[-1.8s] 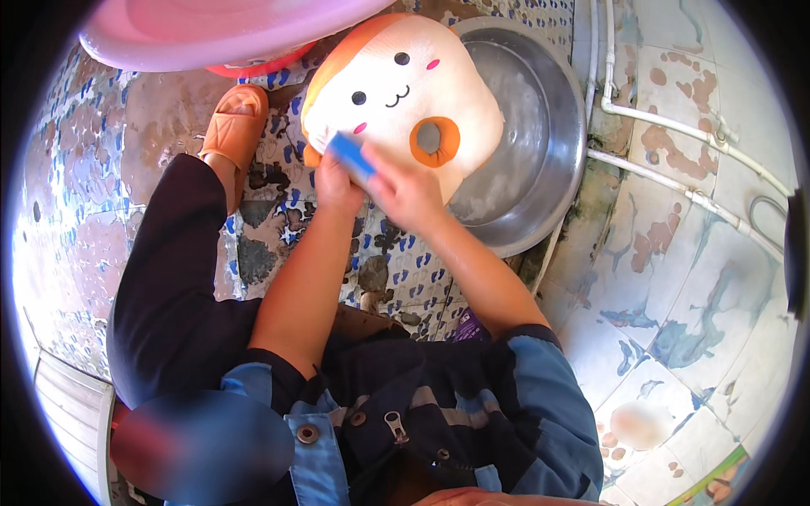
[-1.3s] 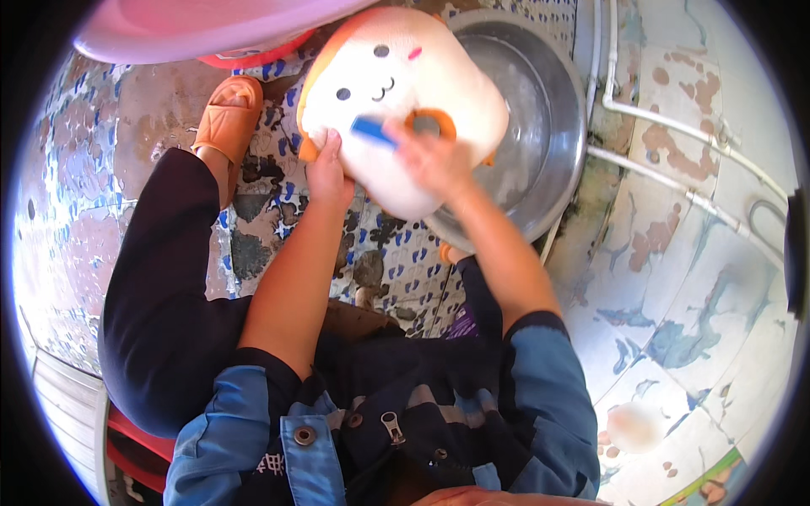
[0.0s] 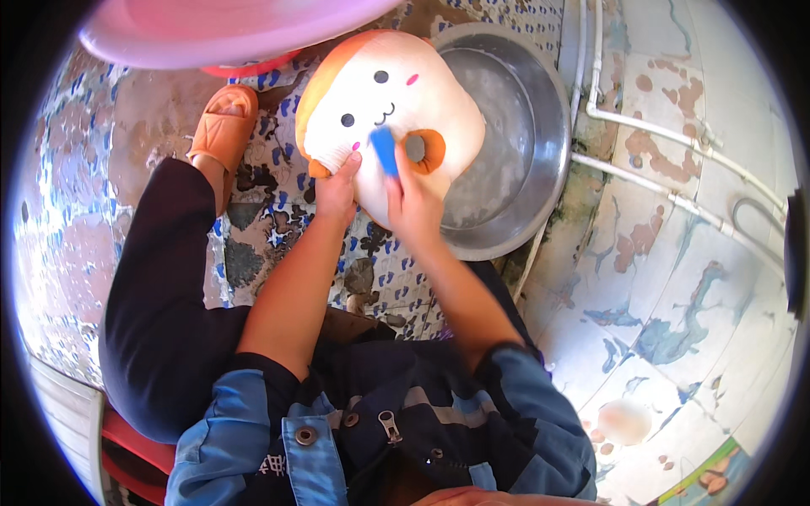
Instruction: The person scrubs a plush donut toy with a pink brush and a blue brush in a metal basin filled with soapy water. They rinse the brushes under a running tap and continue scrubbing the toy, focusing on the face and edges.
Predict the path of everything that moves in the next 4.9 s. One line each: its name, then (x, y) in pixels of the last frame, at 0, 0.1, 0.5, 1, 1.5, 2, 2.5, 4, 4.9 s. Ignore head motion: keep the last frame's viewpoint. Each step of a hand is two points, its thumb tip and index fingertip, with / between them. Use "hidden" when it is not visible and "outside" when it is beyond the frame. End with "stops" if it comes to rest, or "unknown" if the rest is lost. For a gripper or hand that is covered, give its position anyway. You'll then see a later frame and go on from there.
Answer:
white and orange plush donut toy: (389, 124) (394, 122) (385, 121) (389, 119) (390, 117) (390, 107) (393, 98) (402, 106) (390, 120)
blue scrub brush with pink handle: (386, 154) (407, 79) (389, 126) (400, 122) (426, 107) (405, 171) (360, 110) (385, 107) (369, 131)
left hand: (362, 153)/(352, 137) (368, 151)/(355, 135) (372, 154)/(361, 137) (371, 152)/(360, 132) (384, 152)/(372, 130) (316, 115)/(352, 106) (317, 111)/(365, 100) (327, 114)/(358, 112) (377, 155)/(367, 142)
right hand: (396, 169)/(405, 138) (411, 109)/(426, 81) (401, 140)/(413, 108) (406, 152)/(420, 124) (420, 138)/(437, 113) (411, 197)/(413, 168) (378, 150)/(379, 114) (393, 151)/(407, 118) (393, 142)/(401, 110)

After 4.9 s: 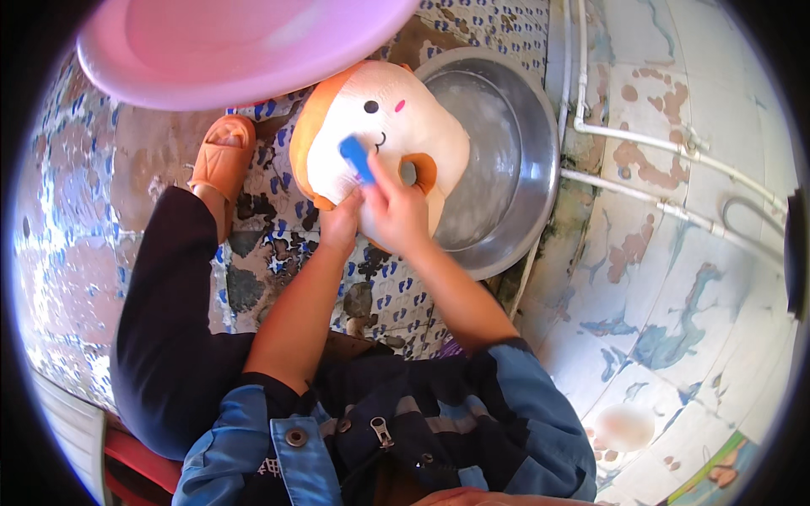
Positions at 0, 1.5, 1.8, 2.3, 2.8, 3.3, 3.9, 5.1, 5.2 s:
white and orange plush donut toy: (378, 149) (378, 150) (379, 152) (382, 169) (419, 186) (444, 201) (397, 173) (391, 176) (387, 175)
blue scrub brush with pink handle: (359, 162) (452, 115) (422, 142) (462, 177) (518, 148) (572, 141) (357, 186) (418, 79) (401, 90)
left hand: (368, 184)/(358, 171) (387, 196)/(379, 179) (383, 196)/(382, 181) (391, 229)/(391, 205) (443, 328)/(432, 317) (344, 199)/(363, 165) (360, 199)/(337, 156) (342, 201)/(325, 163) (339, 197)/(320, 156)
right hand: (382, 171)/(388, 141) (426, 146)/(440, 128) (419, 167)/(436, 150) (452, 190)/(449, 187) (498, 184)/(510, 157) (540, 177)/(546, 146) (378, 213)/(371, 172) (411, 101)/(417, 81) (409, 110)/(416, 89)

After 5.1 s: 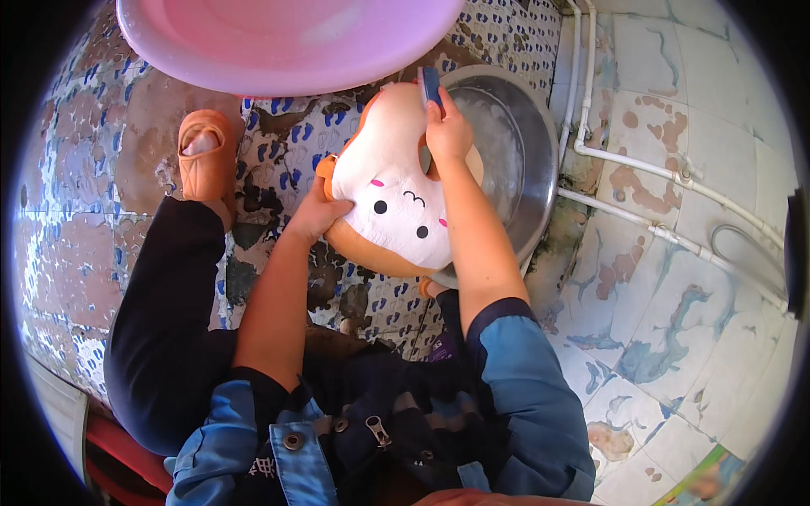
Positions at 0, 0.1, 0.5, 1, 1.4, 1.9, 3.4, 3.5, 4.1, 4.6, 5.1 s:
blue scrub brush with pink handle: (432, 91) (415, 101) (375, 208) (370, 200) (381, 180) (491, 89) (404, 196) (392, 188) (405, 113) (404, 169) (406, 197)
left hand: (350, 204)/(335, 165) (349, 200)/(331, 158) (368, 183)/(354, 161) (353, 192)/(348, 168) (353, 188)/(349, 166) (350, 160)/(363, 165) (368, 170)/(370, 176) (366, 170)/(368, 175) (365, 171)/(365, 170) (364, 176)/(363, 174) (361, 180)/(362, 180)
right hand: (423, 112)/(430, 93) (421, 120)/(429, 101) (395, 218)/(396, 190) (401, 184)/(396, 158) (399, 193)/(395, 166) (482, 109)/(496, 95) (427, 214)/(418, 184) (407, 207)/(404, 179) (407, 145)/(412, 127) (413, 192)/(420, 170) (409, 200)/(415, 183)

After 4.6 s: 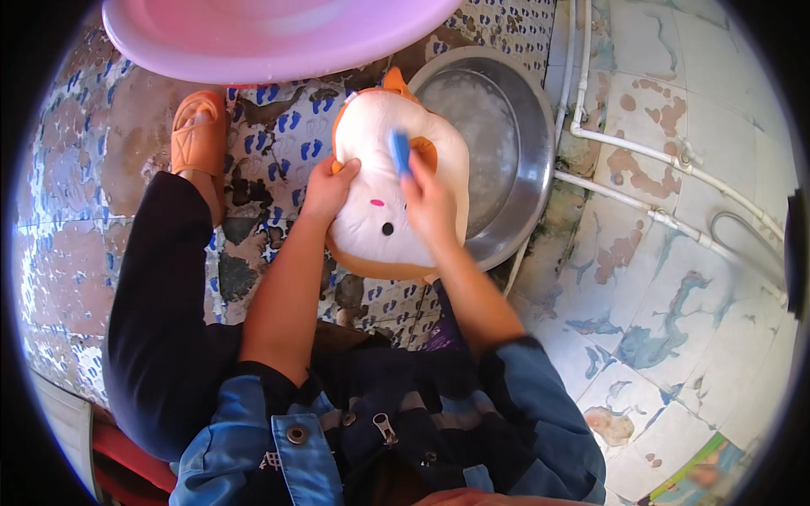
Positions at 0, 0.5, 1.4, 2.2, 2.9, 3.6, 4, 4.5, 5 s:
blue scrub brush with pink handle: (401, 156) (403, 185) (367, 221) (354, 143) (395, 147) (366, 236) (360, 213) (362, 227) (361, 242)
left hand: (359, 162)/(359, 160) (356, 167)/(357, 167) (289, 145)/(367, 160) (287, 150)/(350, 163) (291, 156)/(366, 159) (325, 151)/(368, 149) (322, 156)/(352, 158) (301, 146)/(381, 148) (287, 159)/(382, 152)
right hand: (410, 179)/(418, 157) (406, 188)/(413, 169) (388, 229)/(379, 198) (369, 176)/(370, 141) (407, 173)/(412, 144) (377, 264)/(378, 233) (369, 249)/(376, 216) (368, 240)/(368, 210) (370, 261)/(373, 226)

